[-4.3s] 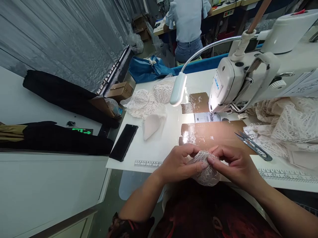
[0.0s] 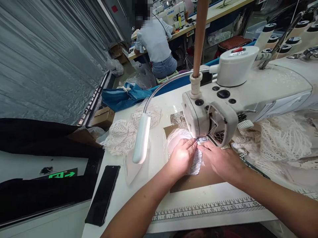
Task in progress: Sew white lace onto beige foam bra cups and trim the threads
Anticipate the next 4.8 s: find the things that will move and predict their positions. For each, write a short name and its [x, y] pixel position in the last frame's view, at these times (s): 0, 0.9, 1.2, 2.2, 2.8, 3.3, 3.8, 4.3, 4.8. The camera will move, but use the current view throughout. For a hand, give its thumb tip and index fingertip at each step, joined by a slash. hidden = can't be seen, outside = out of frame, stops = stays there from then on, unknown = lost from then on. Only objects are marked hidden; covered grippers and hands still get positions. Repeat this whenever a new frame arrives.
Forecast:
beige foam bra cup with white lace: [184, 149] [183, 147] [182, 143] [162, 180] [162, 163] [134, 176] stops
beige foam bra cup with white lace: [133, 167] [133, 167] [133, 167] [109, 224] outside outside outside outside [221, 229]
left hand: [198, 150]/[201, 143] [194, 147]/[200, 141] [193, 147]/[196, 138] [115, 214]/[123, 206] [181, 176]/[176, 164] outside/[206, 216] outside/[190, 193] outside/[159, 171] [180, 203]/[187, 191]
right hand: [212, 152]/[201, 149] [215, 152]/[199, 146] [213, 152]/[198, 145] [198, 206]/[185, 171] [246, 210]/[229, 193] outside outside/[197, 225] outside outside/[248, 233]

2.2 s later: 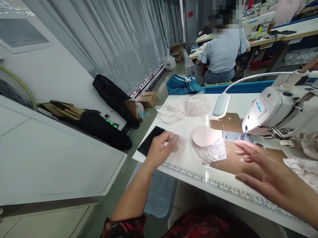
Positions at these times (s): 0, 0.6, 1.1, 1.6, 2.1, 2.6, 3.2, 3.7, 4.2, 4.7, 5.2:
beige foam bra cup with white lace: [209, 143] [202, 139] [177, 137] stops
beige foam bra cup with white lace: [175, 143] [290, 225] [241, 193] [252, 190] [252, 218] [262, 180] [257, 200] [243, 190] [242, 179] [254, 184] [244, 184]
left hand: [179, 140]/[179, 143] [218, 154]/[215, 145] [234, 202]/[246, 174] [236, 201]/[234, 158] [236, 190]/[209, 136] [217, 164]/[224, 162] [234, 197]/[228, 156] [221, 163]/[230, 171] [248, 189]/[244, 171] [221, 181]/[220, 156] [209, 168]/[215, 165]
right hand: [235, 171]/[234, 143] [286, 192]/[269, 180] [244, 200]/[239, 202] [242, 186]/[229, 181] outside [294, 197]/[290, 188] [253, 193]/[248, 194] [260, 179]/[244, 176] [247, 177]/[250, 187] [249, 184]/[252, 186] [250, 190]/[254, 194]

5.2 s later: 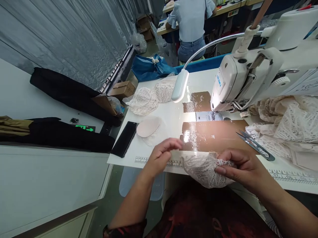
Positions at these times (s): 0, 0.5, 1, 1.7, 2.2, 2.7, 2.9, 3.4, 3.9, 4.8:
beige foam bra cup with white lace: [208, 169] [206, 169] [208, 170] [200, 151] [196, 123] [196, 125] [196, 120] [195, 118] [197, 120] [205, 143]
left hand: [180, 157]/[185, 153] [209, 174]/[207, 167] [210, 160]/[209, 161] [186, 131]/[182, 138] [215, 131]/[211, 135] [213, 126]/[214, 126] [212, 123]/[214, 121] [208, 121]/[212, 116] [201, 131]/[209, 127] [208, 133]/[211, 122]
right hand: [215, 170]/[219, 172] [210, 158]/[213, 166] [209, 158]/[208, 156] [222, 138]/[219, 137] [228, 125]/[217, 126] [225, 131]/[212, 127] [225, 127]/[212, 122] [226, 129]/[211, 122] [225, 128]/[213, 125] [223, 129]/[213, 125]

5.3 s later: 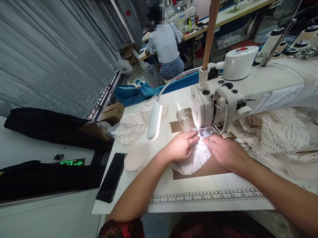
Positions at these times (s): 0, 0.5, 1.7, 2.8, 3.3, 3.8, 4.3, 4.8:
beige foam bra cup with white lace: [193, 154] [190, 152] [188, 151] [188, 150] [183, 139] [182, 135] stops
left hand: [191, 148]/[199, 139] [196, 150]/[195, 153] [198, 159]/[206, 156] [198, 156]/[204, 147] [194, 145]/[200, 137] [193, 143]/[201, 138] [192, 140]/[199, 135] [192, 140]/[199, 134]
right hand: [213, 144]/[204, 142] [218, 144]/[209, 143] [225, 162]/[210, 159] [223, 158]/[209, 156] [217, 148]/[206, 146] [217, 144]/[202, 138] [216, 144]/[202, 138] [214, 143]/[202, 139]

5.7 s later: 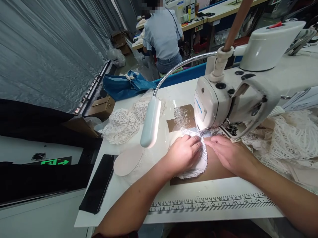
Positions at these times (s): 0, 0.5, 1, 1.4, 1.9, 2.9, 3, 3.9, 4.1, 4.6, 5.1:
beige foam bra cup with white lace: [189, 153] [189, 152] [188, 145] [186, 140] [184, 138] [186, 140] [186, 140] [186, 138] stops
left hand: [201, 151]/[202, 144] [200, 151]/[202, 140] [196, 149]/[203, 141] [198, 147]/[202, 139] [198, 147]/[200, 139] [201, 153]/[203, 142] [200, 154]/[202, 144] [199, 147]/[196, 146] [197, 144]/[194, 148] [199, 149]/[200, 146] [203, 152]/[203, 143]

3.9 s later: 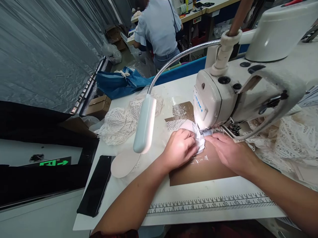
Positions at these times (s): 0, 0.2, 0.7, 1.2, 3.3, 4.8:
beige foam bra cup with white lace: [127, 165] [127, 165] [127, 165] [127, 165] [147, 185] [207, 174]
beige foam bra cup with white lace: [185, 137] [185, 137] [184, 136] [184, 135] [170, 128] [170, 128]
left hand: [199, 147]/[196, 145] [197, 143]/[194, 147] [199, 149]/[200, 145] [204, 151]/[203, 142] [135, 179]/[136, 184] [205, 155]/[202, 146]

